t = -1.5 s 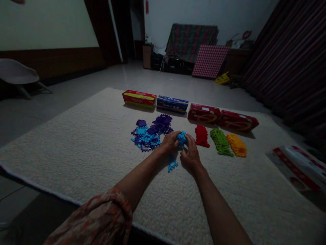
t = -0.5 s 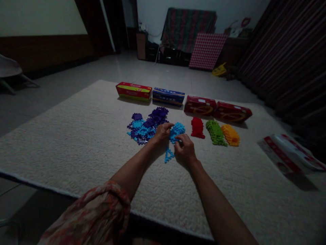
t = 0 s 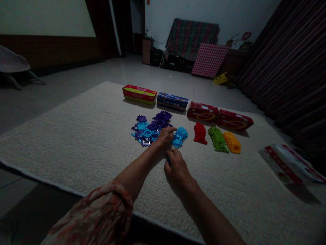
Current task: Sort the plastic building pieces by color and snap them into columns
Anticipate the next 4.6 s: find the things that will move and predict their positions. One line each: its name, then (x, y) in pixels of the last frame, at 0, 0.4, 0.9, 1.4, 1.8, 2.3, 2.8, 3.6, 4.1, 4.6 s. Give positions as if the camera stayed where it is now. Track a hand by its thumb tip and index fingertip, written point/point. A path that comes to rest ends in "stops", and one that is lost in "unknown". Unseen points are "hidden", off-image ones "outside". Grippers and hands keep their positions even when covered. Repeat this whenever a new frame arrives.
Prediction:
light blue triangular piece: (169, 159) (174, 144) (174, 143) (174, 144) (174, 144) (174, 144) (174, 144) hidden hidden hidden
small stack of light blue pieces: (142, 127) (142, 127) (144, 126) (145, 126) (146, 124) (146, 123) (145, 122) (176, 136) (176, 140) (176, 140)
left hand: (170, 133)/(178, 130) (167, 127)/(173, 124) (141, 125)/(143, 120) (140, 124)/(143, 120) (142, 121)/(143, 118) (146, 123)/(143, 120) (144, 124)/(145, 119) (173, 136)/(176, 131) (169, 132)/(175, 129) unknown
right hand: (168, 162)/(164, 155) (175, 149)/(171, 143) (177, 149)/(174, 144) (176, 149)/(172, 145) (176, 149)/(173, 145) (176, 149)/(173, 145) (176, 150)/(173, 145) (184, 148)/(183, 138) stops

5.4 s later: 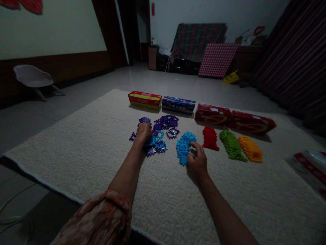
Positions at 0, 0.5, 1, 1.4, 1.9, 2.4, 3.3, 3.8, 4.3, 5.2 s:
light blue lattice pieces: hidden (158, 142) (158, 142) (158, 142) (156, 145) (160, 138) (182, 145) (182, 145) hidden hidden
left hand: (151, 129)/(152, 128) (159, 134)/(162, 133) (178, 136)/(180, 133) (174, 134)/(177, 131) (150, 146)/(155, 136) (162, 141)/(163, 130) (160, 136)/(163, 130) (160, 139)/(161, 140) unknown
right hand: (191, 155)/(189, 143) (192, 155)/(189, 143) (193, 153)/(193, 142) (191, 153)/(190, 143) (191, 153)/(190, 144) (191, 153)/(190, 144) (192, 153)/(193, 142) (192, 153)/(192, 143) (192, 153)/(194, 142) (160, 152)/(156, 147)

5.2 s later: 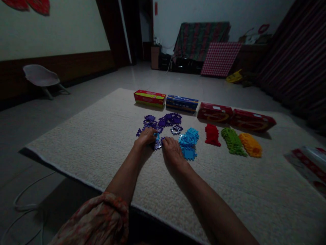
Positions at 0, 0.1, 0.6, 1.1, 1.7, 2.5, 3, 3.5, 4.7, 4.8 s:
light blue square frame piece: (157, 138) (158, 136) (155, 134) (170, 130) (171, 135) (196, 140) (204, 146) stops
small light blue piece: hidden hidden hidden hidden hidden hidden hidden hidden (145, 131) (151, 130)
left hand: (154, 136)/(158, 133) (154, 136)/(158, 133) (152, 133)/(156, 128) (157, 128)/(158, 123) unknown
right hand: (165, 146)/(161, 141) (164, 147)/(160, 140) (167, 143)/(160, 132) (172, 135)/(168, 125) (169, 138)/(168, 130) (192, 141)/(194, 136) (199, 147)/(203, 145) stops

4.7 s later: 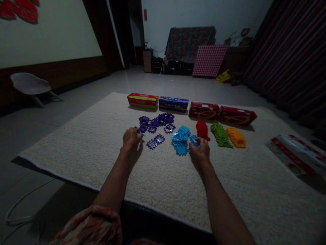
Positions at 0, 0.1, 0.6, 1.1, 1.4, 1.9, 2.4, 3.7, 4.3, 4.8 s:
light blue square frame piece: (195, 141) (195, 142) (193, 140) (192, 141) (192, 141) (192, 141) (192, 141) (189, 136) (189, 137) (187, 135)
small light blue piece: (139, 132) (145, 130) (177, 130) hidden hidden hidden hidden hidden hidden hidden
bunch of purple building pieces: (165, 119) (165, 119) (165, 119) (165, 119) (165, 119) (164, 120) (155, 126) (155, 122) stops
left hand: (139, 136)/(140, 132) (147, 132)/(147, 128) (175, 129)/(180, 126) (171, 129)/(175, 130) (165, 128)/(168, 129) (174, 120)/(173, 118) (165, 122)/(166, 120) (187, 126)/(189, 128) (188, 124)/(188, 128) (184, 120)/(184, 123)
right hand: (191, 143)/(194, 140) (191, 143)/(194, 141) (189, 139)/(192, 136) (187, 140)/(191, 137) (187, 139)/(191, 137) (188, 140)/(191, 137) (188, 140)/(191, 137) (186, 136)/(189, 133) (186, 137)/(188, 134) (183, 137)/(184, 133)

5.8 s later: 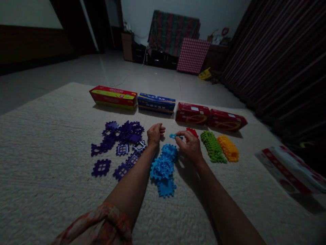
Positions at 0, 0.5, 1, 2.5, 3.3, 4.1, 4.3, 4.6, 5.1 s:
light blue open square piece: hidden hidden (171, 152) (172, 137) (168, 138) (178, 127) (177, 130) stops
right hand: (177, 137)/(175, 137) (178, 132)/(176, 127) (177, 136)/(175, 133) (172, 139)/(170, 142) (168, 137)/(164, 131) (179, 130)/(177, 125) (180, 131)/(178, 126) (177, 134)/(175, 129) (177, 135)/(174, 130)

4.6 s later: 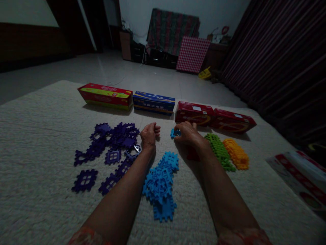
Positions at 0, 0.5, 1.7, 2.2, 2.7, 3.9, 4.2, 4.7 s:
light blue square window piece: (171, 161) (171, 161) (170, 159) (170, 157) (178, 133) stops
light blue solid square piece: hidden hidden hidden hidden (169, 160) (170, 157) (172, 150) (167, 145)
right hand: (176, 137)/(174, 131) (176, 138)/(174, 132) (172, 169)/(166, 158) (172, 167)/(164, 157) (180, 138)/(176, 129) (174, 165)/(161, 155) (174, 158)/(163, 147) (170, 146)/(165, 146)

